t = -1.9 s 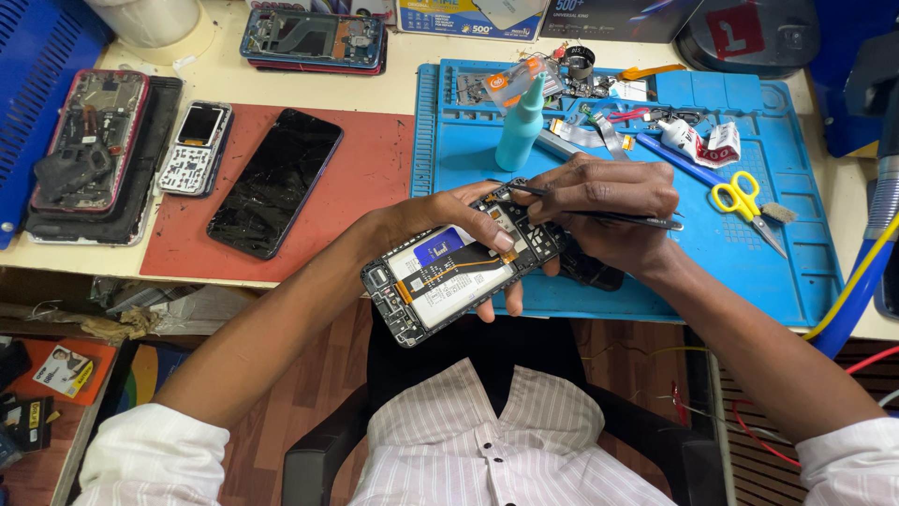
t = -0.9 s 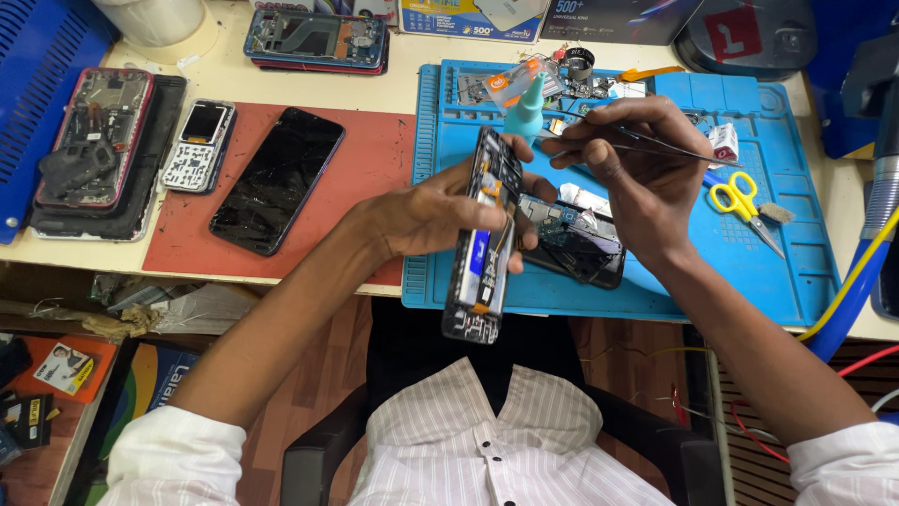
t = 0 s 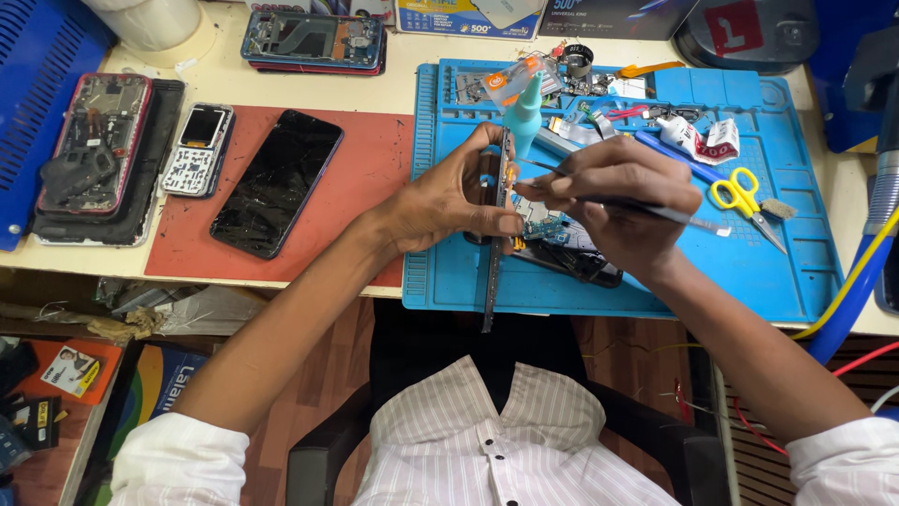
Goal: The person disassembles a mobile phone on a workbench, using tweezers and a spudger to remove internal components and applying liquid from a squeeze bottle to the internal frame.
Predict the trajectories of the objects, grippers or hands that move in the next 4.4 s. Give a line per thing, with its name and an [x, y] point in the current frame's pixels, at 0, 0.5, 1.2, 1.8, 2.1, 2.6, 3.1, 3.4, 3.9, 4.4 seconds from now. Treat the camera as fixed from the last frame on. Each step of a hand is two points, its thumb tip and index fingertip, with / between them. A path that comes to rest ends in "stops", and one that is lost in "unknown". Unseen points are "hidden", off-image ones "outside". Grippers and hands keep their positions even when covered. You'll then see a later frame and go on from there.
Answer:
black tweezers: [627, 201] [605, 227] [571, 246] [606, 235] [609, 229] [617, 221] [585, 248] [578, 248] stops
left hand: [518, 223]/[519, 141] [515, 222]/[524, 142] [516, 204]/[517, 162] [520, 203]/[517, 145] [518, 204]/[512, 132] [529, 203]/[513, 133] [520, 197]/[508, 130] [526, 195]/[512, 127] [523, 192]/[507, 118] [520, 191]/[514, 129]
right hand: [565, 195]/[566, 181] [531, 207]/[543, 202] [545, 226]/[534, 211] [539, 196]/[558, 204] [537, 200]/[558, 202] [541, 188]/[557, 189] [565, 207]/[536, 206] [567, 213]/[540, 211] [553, 214]/[534, 207] [562, 218]/[537, 210]

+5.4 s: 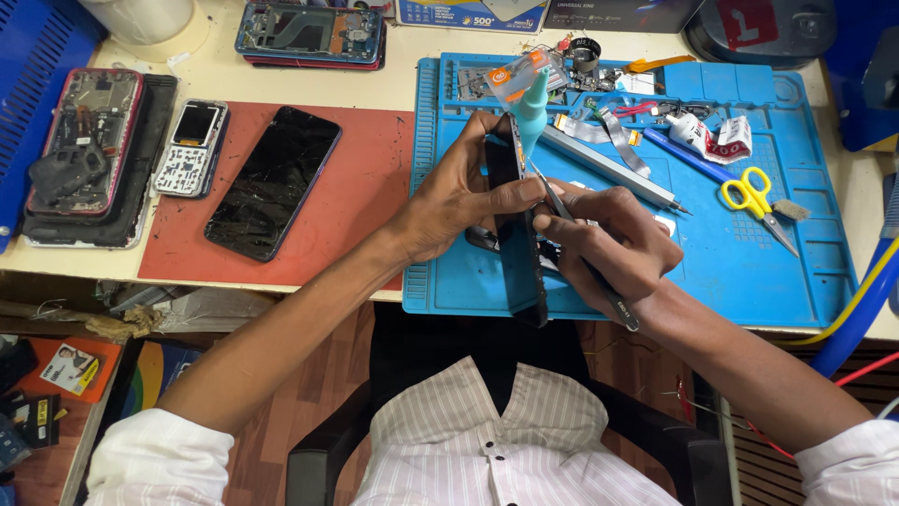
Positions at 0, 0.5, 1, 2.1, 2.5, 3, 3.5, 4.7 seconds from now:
opened phone frame with battery: [517, 224] [518, 227] [513, 226] [516, 227] [515, 230] [525, 235] [532, 233] [534, 236]
black tweezers: [583, 253] [603, 250] [608, 248] [606, 247] [605, 248] [591, 254] stops
left hand: [527, 191]/[519, 124] [529, 197]/[523, 136] [528, 204]/[517, 128] [538, 206]/[523, 133] [537, 205]/[525, 141] [532, 208]/[522, 157] [528, 196]/[517, 145] [530, 193]/[518, 149]
right hand: [569, 216]/[543, 209] [560, 211]/[567, 216] [551, 210]/[569, 215] [563, 213]/[565, 213] [564, 217]/[564, 215] [554, 238]/[549, 222] [547, 237]/[543, 217] [547, 253]/[544, 226]

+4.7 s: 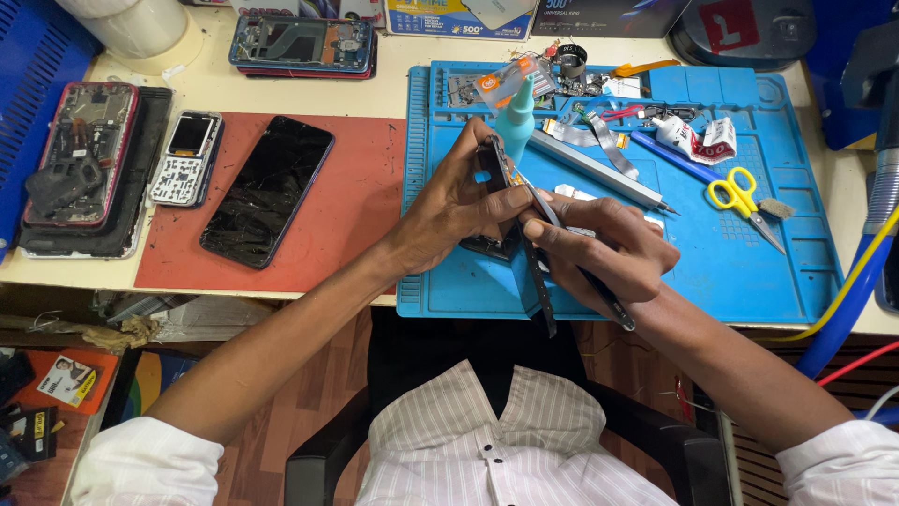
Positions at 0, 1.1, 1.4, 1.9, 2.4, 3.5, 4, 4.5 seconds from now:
opened phone frame with battery: [523, 239] [521, 245] [519, 246] [514, 241] [507, 239] [436, 207] [426, 200] [427, 198]
black tweezers: [575, 256] [569, 254] [575, 253] [621, 233] [581, 187] [607, 169] [599, 206] [581, 216]
small orange flex cable: hidden hidden hidden hidden [502, 189] [525, 162] [523, 247] [507, 259]
left hand: [517, 197]/[505, 154] [518, 194]/[499, 167] [515, 197]/[499, 165] [508, 183]/[503, 156] [494, 172]/[501, 152] [406, 96]/[476, 127] [383, 88]/[469, 107] [381, 87]/[467, 112]
right hand: [537, 255]/[532, 229] [534, 235]/[525, 234] [531, 228]/[535, 233] [562, 184]/[563, 175] [521, 180]/[514, 183] [539, 164]/[534, 171] [535, 245]/[535, 253] [519, 259]/[516, 264]

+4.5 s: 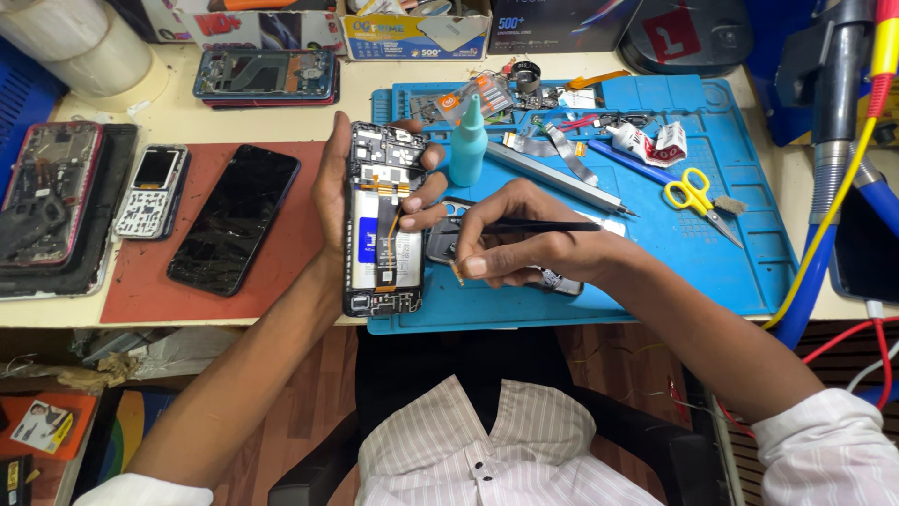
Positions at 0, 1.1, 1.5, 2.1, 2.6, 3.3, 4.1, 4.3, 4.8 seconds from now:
opened phone frame with battery: [385, 219] [381, 222] [378, 217] [394, 229] [403, 241] [415, 245] [413, 251] [405, 252] [395, 228]
black tweezers: [528, 226] [550, 215] [551, 225] [541, 232] [546, 226] [591, 167] [563, 202] [557, 233] [557, 233]
small orange flex cable: [457, 273] [475, 252] [476, 255] [476, 254] [474, 255] [475, 263] [475, 263] [475, 263] hidden
left hand: [333, 117]/[416, 136] [324, 119]/[411, 135] [315, 121]/[404, 124] [349, 123]/[440, 140] [364, 134]/[450, 143] [377, 133]/[452, 150] [376, 140]/[450, 157] [363, 144]/[442, 156] [233, 202]/[340, 127]
right hand: [473, 271]/[473, 277] [487, 246]/[486, 252] [494, 239]/[488, 229] [503, 235]/[492, 229] [502, 231]/[484, 222] [606, 145]/[540, 169] [556, 188]/[530, 174] [574, 188]/[528, 173] [478, 268]/[447, 224]

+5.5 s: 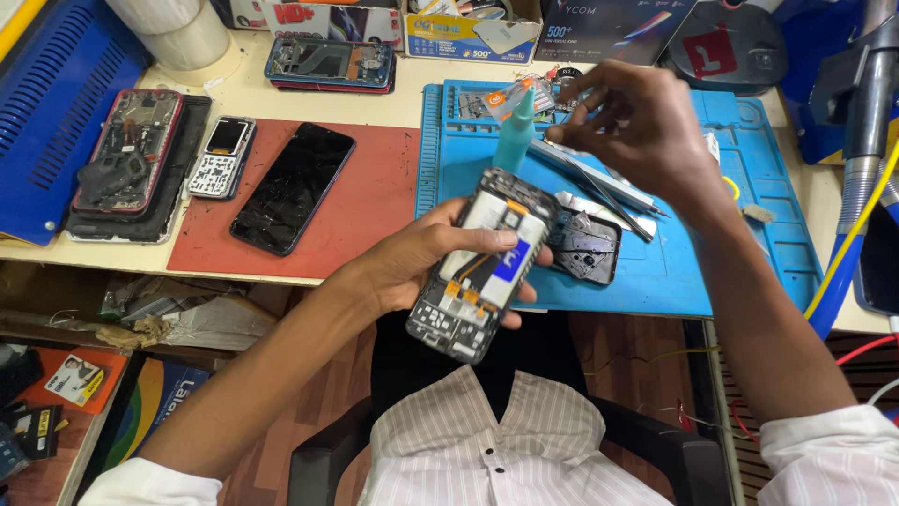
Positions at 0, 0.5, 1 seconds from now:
opened phone frame with battery: [482, 266] [480, 224] [477, 187]
teal squeeze bottle: [514, 136] [542, 111] [590, 150]
left hand: [513, 236]/[535, 226] [493, 190]/[517, 172] [492, 175]/[510, 144]
right hand: [554, 132]/[561, 98] [526, 125]/[522, 85] [567, 179]/[579, 132]

